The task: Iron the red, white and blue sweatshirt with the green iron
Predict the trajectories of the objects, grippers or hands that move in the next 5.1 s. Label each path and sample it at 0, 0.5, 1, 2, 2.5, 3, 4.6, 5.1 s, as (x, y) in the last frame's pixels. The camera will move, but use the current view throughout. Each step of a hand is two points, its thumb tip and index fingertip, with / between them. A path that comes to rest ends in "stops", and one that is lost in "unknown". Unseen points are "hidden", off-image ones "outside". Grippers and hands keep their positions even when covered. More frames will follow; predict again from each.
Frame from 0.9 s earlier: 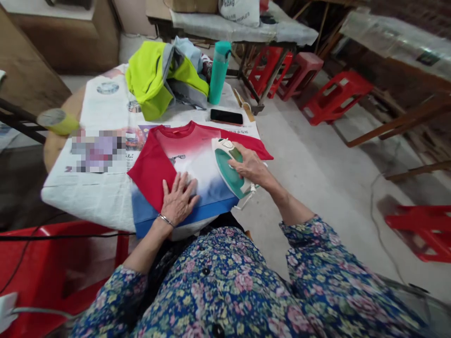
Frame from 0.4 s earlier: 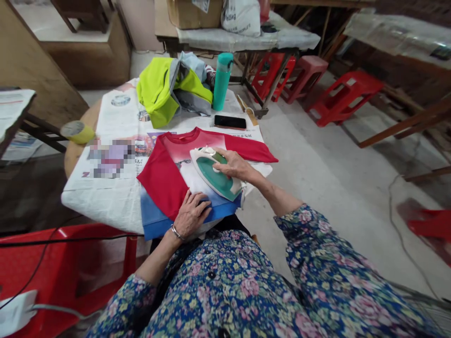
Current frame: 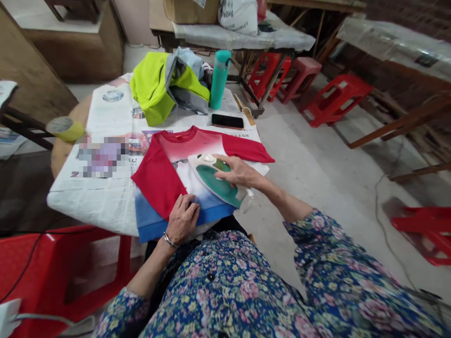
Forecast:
green and white iron: (217, 180) (212, 161) (226, 191) (223, 171) (213, 186) (215, 188) hidden (213, 188)
left hand: (197, 207)/(201, 207) (200, 210)/(204, 207) (200, 210)/(203, 209) (201, 211)/(204, 210) (201, 211)/(203, 210) (203, 211)/(204, 210) (234, 209)/(230, 200) (185, 212)/(188, 208)
right hand: (215, 175)/(205, 160) (207, 154)/(200, 145) (221, 186)/(209, 171) (218, 165)/(212, 154) (207, 180)/(199, 164) (208, 182)/(203, 165) unknown

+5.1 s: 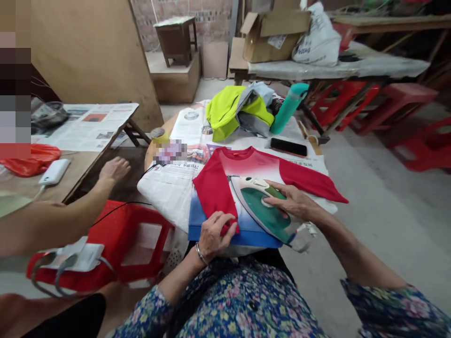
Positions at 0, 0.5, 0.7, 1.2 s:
left hand: (232, 221)/(235, 219) (236, 212)/(233, 195) (236, 212)/(236, 201) (236, 210)/(237, 210)

